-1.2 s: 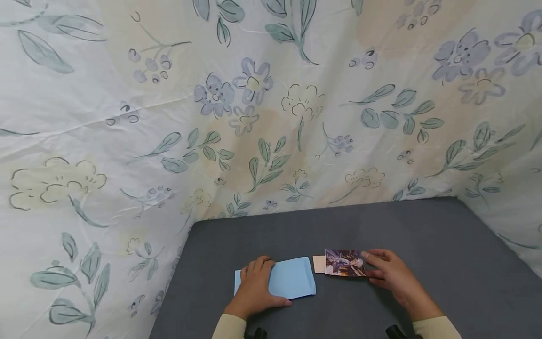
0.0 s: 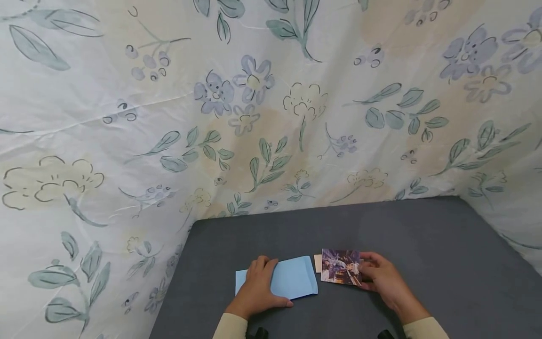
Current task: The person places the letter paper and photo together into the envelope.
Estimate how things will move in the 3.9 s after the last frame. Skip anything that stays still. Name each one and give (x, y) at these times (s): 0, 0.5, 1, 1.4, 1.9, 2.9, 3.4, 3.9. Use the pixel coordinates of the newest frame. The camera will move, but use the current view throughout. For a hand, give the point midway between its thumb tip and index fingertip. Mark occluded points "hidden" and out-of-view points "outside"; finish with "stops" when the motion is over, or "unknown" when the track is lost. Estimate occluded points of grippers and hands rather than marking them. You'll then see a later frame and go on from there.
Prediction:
colorful photo: (341, 266) (339, 270) (336, 269) (332, 271) (327, 275) (323, 276) (322, 280) (322, 281)
right hand: (361, 261) (358, 264) (354, 264) (349, 265) (345, 269) (339, 269) (334, 273) (331, 274)

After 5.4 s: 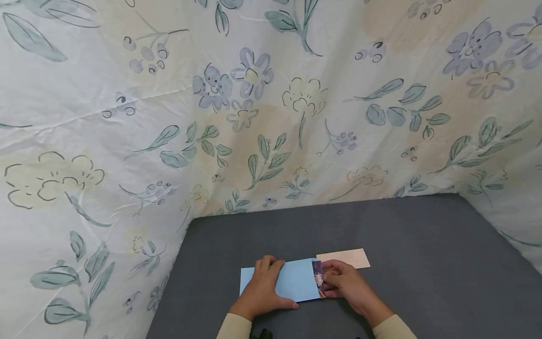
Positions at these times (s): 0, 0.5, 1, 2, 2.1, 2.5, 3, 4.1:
right hand: (321, 274) (316, 275) (314, 276) (328, 272) (331, 271) (345, 267) (362, 262) (374, 254)

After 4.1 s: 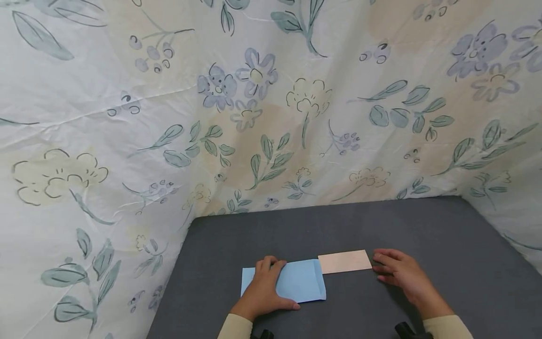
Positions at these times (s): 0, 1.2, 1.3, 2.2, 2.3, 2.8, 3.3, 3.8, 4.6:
folded pink letter paper: (345, 262) (344, 264) (345, 265) (342, 269) (342, 270) (341, 275) (338, 276) (336, 278) (330, 284)
right hand: (377, 254) (370, 260) (371, 261) (368, 271) (367, 272) (366, 276) (360, 275) (355, 276) (346, 281)

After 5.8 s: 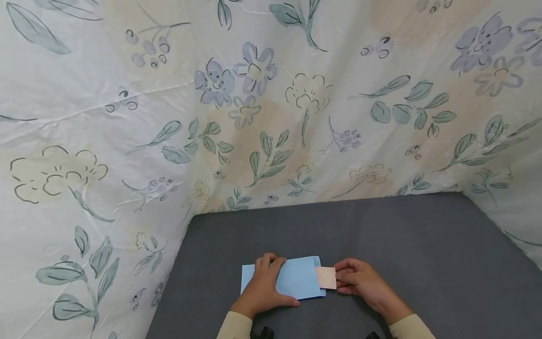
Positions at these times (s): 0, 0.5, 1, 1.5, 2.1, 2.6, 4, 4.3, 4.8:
right hand: (336, 274) (334, 276) (333, 275) (332, 275) (327, 273) (325, 272) (317, 273) (316, 273) (321, 270)

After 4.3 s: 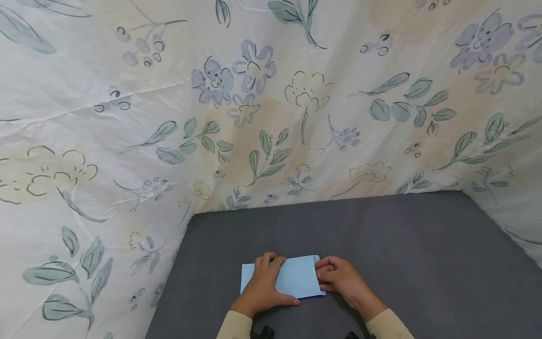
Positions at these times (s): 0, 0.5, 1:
right hand: (317, 273) (322, 269) (328, 265)

